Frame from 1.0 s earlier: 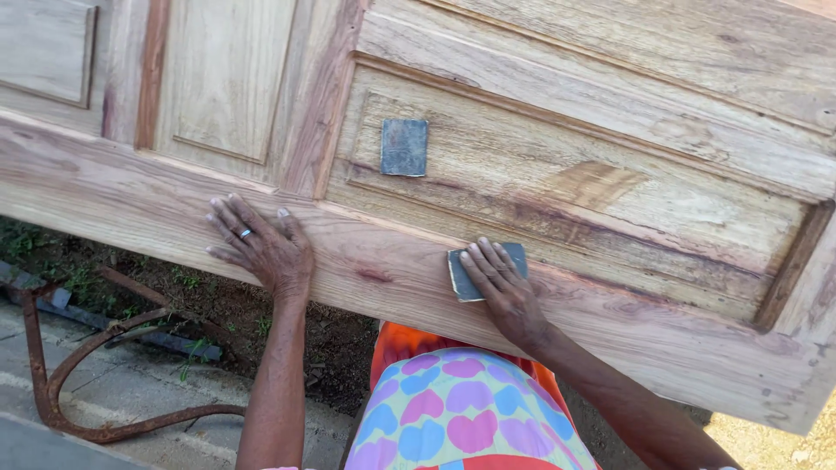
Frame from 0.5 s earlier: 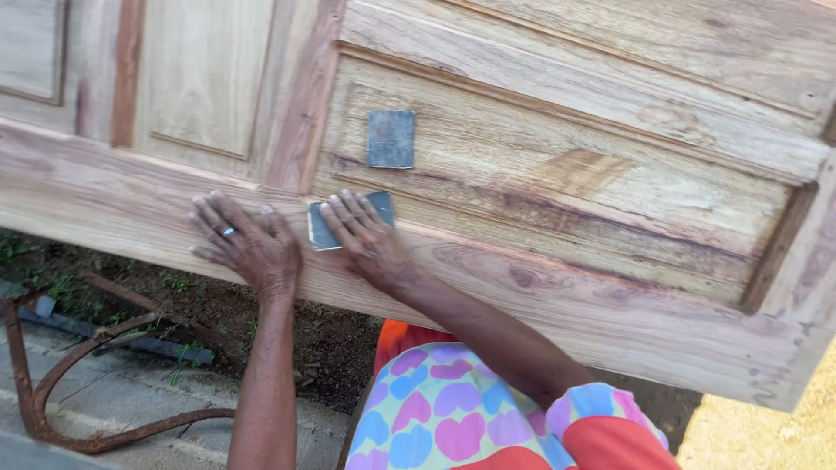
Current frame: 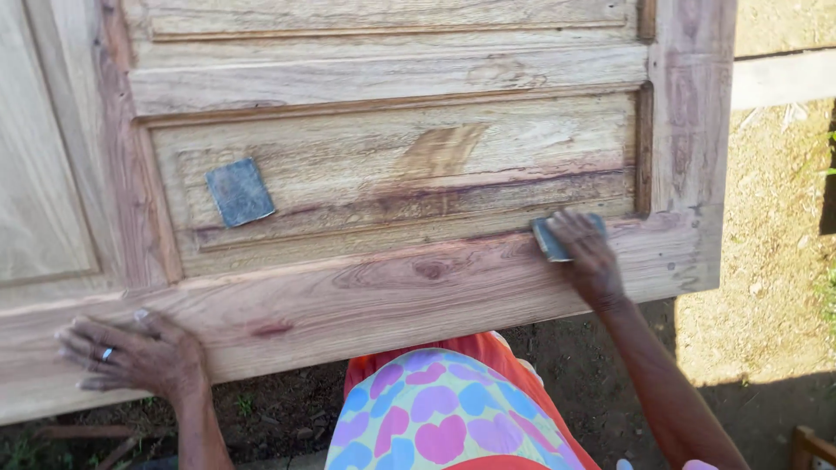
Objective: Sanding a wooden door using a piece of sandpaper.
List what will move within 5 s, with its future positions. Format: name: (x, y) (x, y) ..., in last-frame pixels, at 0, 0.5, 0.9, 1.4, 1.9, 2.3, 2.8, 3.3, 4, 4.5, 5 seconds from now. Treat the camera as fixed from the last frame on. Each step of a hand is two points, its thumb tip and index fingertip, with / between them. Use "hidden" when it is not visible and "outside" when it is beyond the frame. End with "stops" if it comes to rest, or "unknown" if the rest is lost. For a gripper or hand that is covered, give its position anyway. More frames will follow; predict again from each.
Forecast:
folded gray sandpaper: (568, 236) (409, 262) (546, 244) (550, 238) (576, 230) (597, 233) (477, 247) (619, 231) (524, 240) (558, 244) (498, 254)
left hand: (136, 307)/(71, 320) (135, 318)/(67, 328) (171, 308)/(99, 310) (222, 295)/(168, 278) (316, 275)/(254, 261) (348, 260)/(290, 254) (342, 270)/(284, 265) (347, 269)/(295, 260) (339, 268)/(285, 272) (422, 311)/(387, 350) (439, 321)/(408, 358)
right hand: (548, 250)/(541, 223) (407, 278)/(392, 249) (545, 260)/(531, 233) (547, 251)/(538, 224) (573, 245)/(555, 220) (595, 252)/(576, 230) (482, 258)/(454, 242) (619, 245)/(597, 225) (532, 247)/(506, 231) (567, 251)/(544, 243) (512, 258)/(483, 252)

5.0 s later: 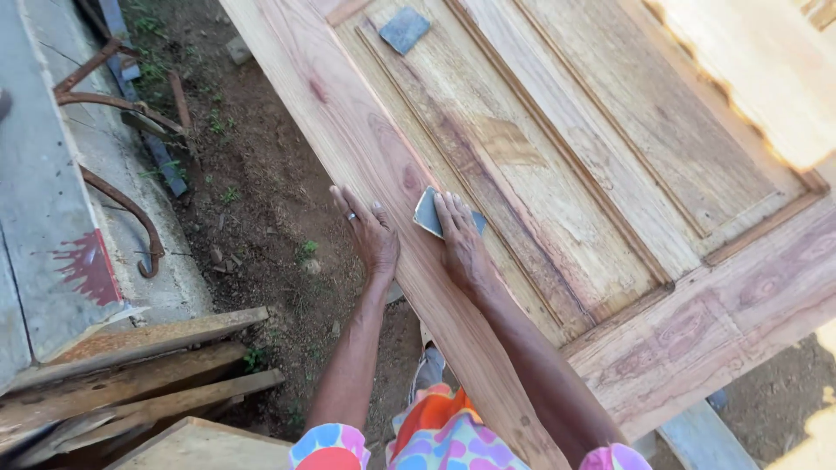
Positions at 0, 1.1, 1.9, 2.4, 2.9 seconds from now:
folded gray sandpaper: (447, 215) (433, 196) (446, 219) (501, 314) (454, 246)
left hand: (373, 199)/(337, 184) (394, 246)/(359, 235) (387, 242)/(349, 232) (427, 305)/(395, 295) (432, 318)/(401, 308)
right hand: (450, 239)/(441, 194) (437, 217)/(428, 178) (451, 244)/(436, 203) (515, 336)/(488, 290) (460, 267)/(446, 229)

